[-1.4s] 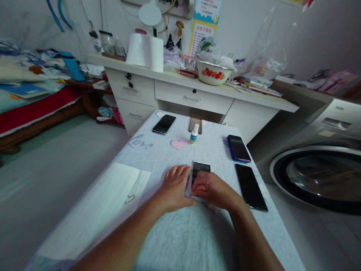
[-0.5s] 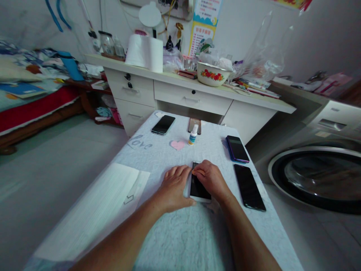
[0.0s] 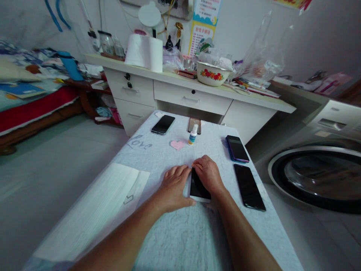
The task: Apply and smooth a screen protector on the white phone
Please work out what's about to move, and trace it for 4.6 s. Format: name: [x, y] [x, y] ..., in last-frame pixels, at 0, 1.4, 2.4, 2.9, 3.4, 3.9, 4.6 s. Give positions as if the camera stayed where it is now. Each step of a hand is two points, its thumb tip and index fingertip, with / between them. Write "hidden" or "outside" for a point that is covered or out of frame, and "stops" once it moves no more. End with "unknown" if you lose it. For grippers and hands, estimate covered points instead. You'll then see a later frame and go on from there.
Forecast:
small orange wiping pad: hidden hidden [192, 189] [192, 196] [193, 197] [194, 198] [201, 200]
right hand: [195, 165]/[193, 166] [195, 164]/[193, 166] [195, 187]/[192, 192] [195, 193]/[192, 199] [199, 196]/[194, 203] [199, 195]/[195, 201] [208, 199]/[204, 203]

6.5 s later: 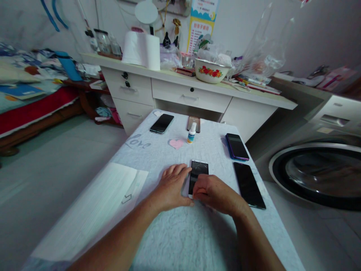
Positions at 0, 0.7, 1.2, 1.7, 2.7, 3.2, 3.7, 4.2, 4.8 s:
small orange wiping pad: hidden [201, 200] [208, 200] hidden hidden [191, 192] [194, 176] [193, 164] hidden
right hand: [196, 194]/[195, 200] [206, 198]/[202, 203] [215, 200]/[208, 204] [207, 194]/[203, 201] [194, 175]/[192, 178] [194, 190]/[191, 195] [195, 175]/[192, 178] [195, 164]/[193, 166] [196, 160]/[194, 162]

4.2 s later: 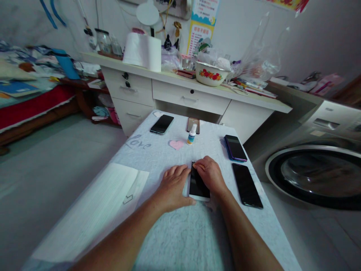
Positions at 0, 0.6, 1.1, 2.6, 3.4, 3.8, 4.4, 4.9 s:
small orange wiping pad: [194, 165] hidden hidden [199, 172] [200, 175] [201, 176] [199, 188] [199, 178]
right hand: [196, 165]/[194, 167] [197, 161]/[194, 163] [200, 161]/[197, 163] [201, 171]/[198, 173] [205, 165]/[202, 166] [204, 176]/[200, 177] [201, 187]/[199, 190] [202, 178]/[199, 180]

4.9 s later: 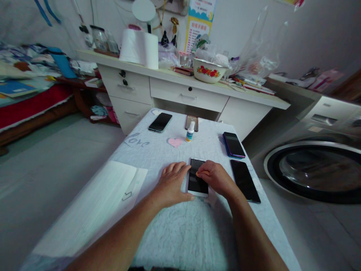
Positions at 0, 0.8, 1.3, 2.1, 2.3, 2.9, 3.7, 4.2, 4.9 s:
small orange wiping pad: [197, 175] [198, 188] [199, 170] hidden hidden [202, 174] [203, 193] [206, 188] [205, 168]
right hand: [200, 174]/[197, 176] [202, 187]/[198, 190] [201, 171]/[199, 172] [205, 159]/[202, 160] [205, 160]/[203, 161] [204, 174]/[203, 175] [205, 193]/[203, 194] [208, 189]/[207, 188] [205, 168]/[206, 169]

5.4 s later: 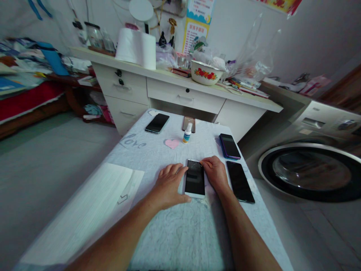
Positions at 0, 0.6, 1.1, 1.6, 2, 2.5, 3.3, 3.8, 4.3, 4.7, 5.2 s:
small orange wiping pad: [201, 163] [198, 173] [197, 188] [196, 186] [196, 171] hidden hidden hidden [187, 189] [189, 187] [193, 168]
right hand: [203, 161]/[201, 163] [200, 172]/[198, 173] [197, 189]/[196, 191] [196, 186]/[196, 187] [197, 170]/[196, 171] [200, 162]/[198, 164] [190, 159]/[188, 161] [189, 172]/[186, 174] [189, 188]/[186, 193] [191, 185]/[188, 191] [194, 167]/[192, 168]

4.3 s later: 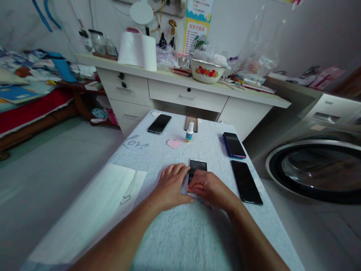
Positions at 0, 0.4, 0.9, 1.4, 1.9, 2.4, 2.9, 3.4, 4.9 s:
white phone: [197, 178] [197, 178] [197, 178] [197, 178] [197, 178] [197, 178] [198, 175] [198, 175] [193, 164]
small orange wiping pad: [190, 190] [192, 188] [196, 168] [198, 171] [201, 174] [204, 178] [202, 185] [203, 177] [206, 165]
left hand: [191, 200]/[191, 170] [191, 201]/[191, 170] [191, 201]/[191, 170] [191, 201]/[190, 170] [191, 201]/[191, 170] [191, 201]/[188, 178] [187, 191]/[186, 183] [187, 190]/[185, 181] [183, 169]/[181, 162]
right hand: [191, 189]/[188, 194] [194, 186]/[190, 191] [197, 167]/[194, 168] [205, 162]/[203, 164] [206, 162]/[205, 165] [206, 178]/[205, 179] [204, 186]/[204, 187] [205, 177]/[205, 178] [207, 165]/[207, 167]

